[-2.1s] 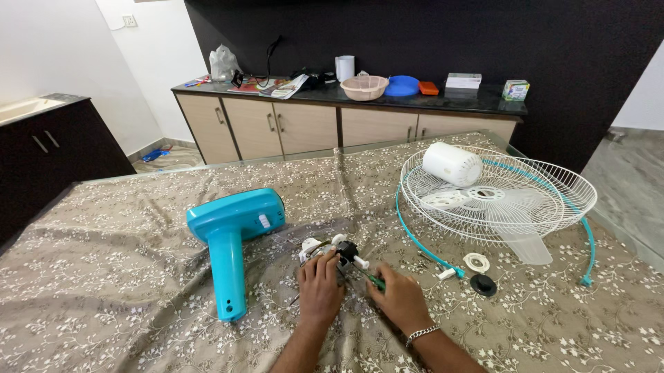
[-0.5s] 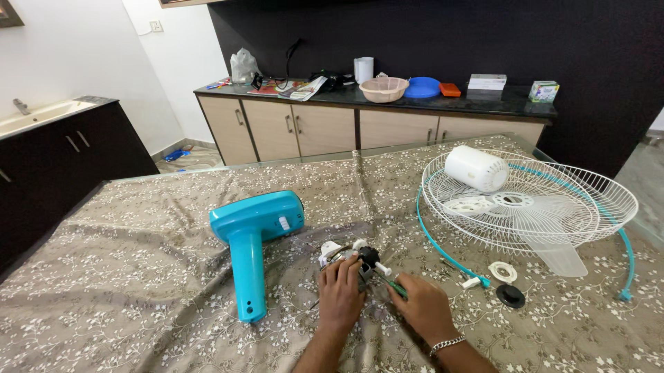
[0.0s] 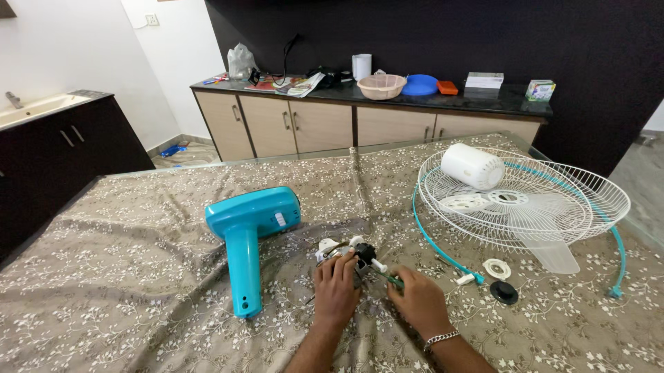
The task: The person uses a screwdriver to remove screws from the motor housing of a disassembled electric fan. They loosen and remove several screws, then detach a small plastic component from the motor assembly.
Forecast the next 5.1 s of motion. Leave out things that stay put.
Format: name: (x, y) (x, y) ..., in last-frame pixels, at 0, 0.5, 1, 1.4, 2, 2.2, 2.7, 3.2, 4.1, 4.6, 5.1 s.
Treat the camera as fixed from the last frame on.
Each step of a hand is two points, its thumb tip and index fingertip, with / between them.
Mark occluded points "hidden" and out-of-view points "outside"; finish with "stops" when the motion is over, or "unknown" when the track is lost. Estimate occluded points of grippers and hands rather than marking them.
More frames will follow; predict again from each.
fan motor assembly: (353, 258) (353, 257) (353, 257) (352, 257) (352, 257) (352, 258) (346, 256) (312, 249) (353, 295) (357, 292) (360, 291)
green-handled screwdriver: (391, 279) (391, 279) (392, 276) (394, 284) (390, 282) (391, 282) (392, 274) (406, 264) (415, 262) (410, 270) (404, 281)
left hand: (354, 288)/(352, 258) (355, 289)/(354, 258) (355, 286)/(353, 258) (352, 288)/(352, 259) (351, 286)/(353, 258) (352, 288)/(353, 259) (360, 283)/(336, 249) (304, 249)/(315, 247) (353, 283)/(360, 277) (372, 298)/(368, 266) (368, 297)/(373, 275)
right hand: (388, 283)/(394, 277) (390, 283)/(394, 269) (385, 279)/(391, 271) (385, 281)/(391, 275) (385, 283)/(393, 282) (389, 282)/(399, 291) (392, 282)/(396, 273) (402, 267)/(404, 262) (412, 263)/(407, 263) (400, 273)/(402, 269) (392, 284)/(399, 279)

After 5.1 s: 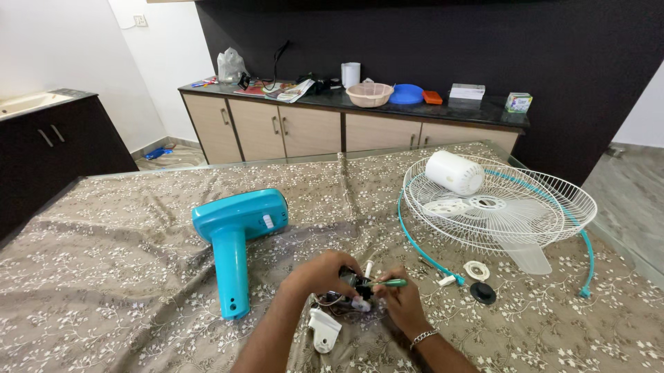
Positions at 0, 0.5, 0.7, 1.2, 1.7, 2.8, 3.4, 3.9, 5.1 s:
fan motor assembly: (344, 292) (345, 293) (345, 294) (346, 295) (345, 295) (340, 298) (347, 286) (348, 263) (342, 253)
green-handled screwdriver: (388, 283) (384, 286) (384, 287) (382, 289) (380, 285) (407, 261) (392, 270) (395, 272) (371, 270)
left hand: (353, 299)/(358, 277) (355, 290)/(360, 276) (358, 286)/(363, 272) (358, 286)/(363, 271) (359, 285)/(362, 272) (328, 301)/(364, 279) (339, 325)/(348, 259) (333, 293)/(360, 244) (335, 264)/(328, 249)
right hand: (376, 286)/(383, 281) (370, 287)/(380, 282) (370, 291)/(376, 283) (370, 289)/(372, 284) (368, 288)/(374, 281) (396, 261)/(413, 248) (384, 269)/(392, 264) (385, 272)/(384, 268) (368, 270)/(369, 273)

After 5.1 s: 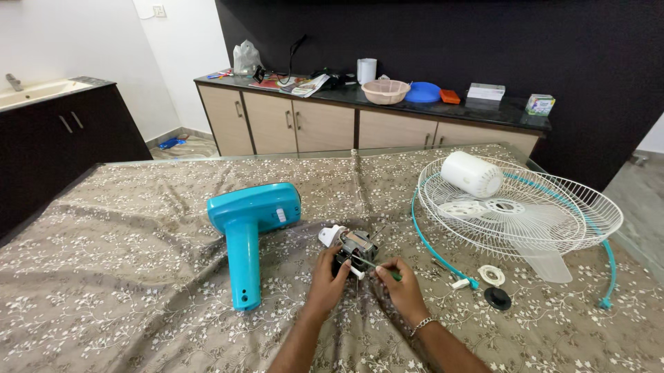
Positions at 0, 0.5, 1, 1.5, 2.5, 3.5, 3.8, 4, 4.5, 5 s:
green-handled screwdriver: (383, 269) (381, 272) (379, 272) (380, 276) (372, 278) (376, 280) (373, 282) (373, 278) (376, 276) (382, 275)
left hand: (348, 261)/(341, 246) (348, 264)/(341, 253) (350, 266)/(342, 256) (349, 270)/(343, 260) (346, 269)/(341, 261) (348, 272)/(345, 246) (348, 276)/(344, 252) (349, 276)/(346, 246) (354, 274)/(346, 249) (356, 275)/(349, 254)
right hand: (380, 269)/(381, 272) (378, 273)/(382, 275) (377, 272)/(377, 279) (378, 275)/(380, 278) (376, 276)/(378, 282) (370, 283)/(380, 282) (367, 284)/(380, 284) (373, 280)/(379, 283) stops

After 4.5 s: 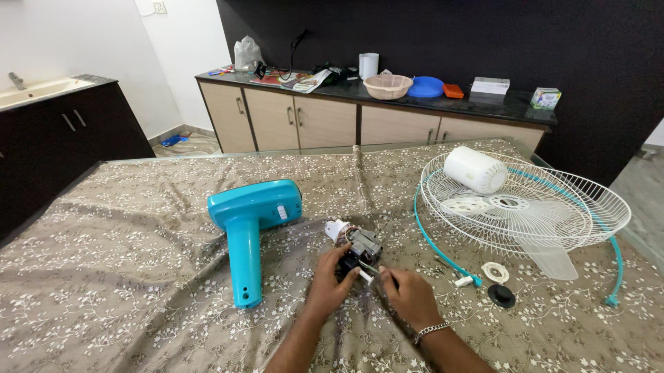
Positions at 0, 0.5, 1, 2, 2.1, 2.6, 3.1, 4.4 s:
green-handled screwdriver: (379, 273) (385, 271) (389, 271) (382, 269) (386, 271) (385, 272) (385, 272) (401, 244)
right hand: (383, 274)/(385, 276) (379, 274)/(385, 267) (381, 277)/(384, 262) (388, 272)/(390, 282) (387, 276)/(387, 275) (384, 275)/(385, 276) (380, 275)/(382, 277) (403, 238)/(397, 242)

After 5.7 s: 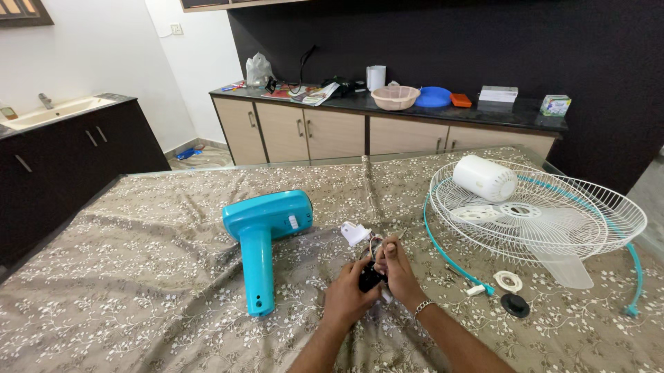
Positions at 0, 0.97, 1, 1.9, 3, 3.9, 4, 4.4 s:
fan motor assembly: (372, 264) (380, 259) (381, 259) (371, 257) (365, 249) (366, 252) stops
green-handled screwdriver: (388, 250) hidden hidden (414, 266) (394, 274) (388, 281) stops
left hand: (378, 288)/(368, 259) (381, 295)/(370, 261) (380, 296)/(369, 262) (378, 279)/(360, 252) (352, 260)/(346, 251) (356, 272)/(354, 263) stops
right hand: (392, 244)/(383, 253) (371, 255)/(366, 258) (370, 254)/(365, 257) (416, 262)/(413, 266) (389, 277)/(386, 275) (385, 282)/(383, 281) (385, 280)/(383, 287) (384, 288)/(384, 284)

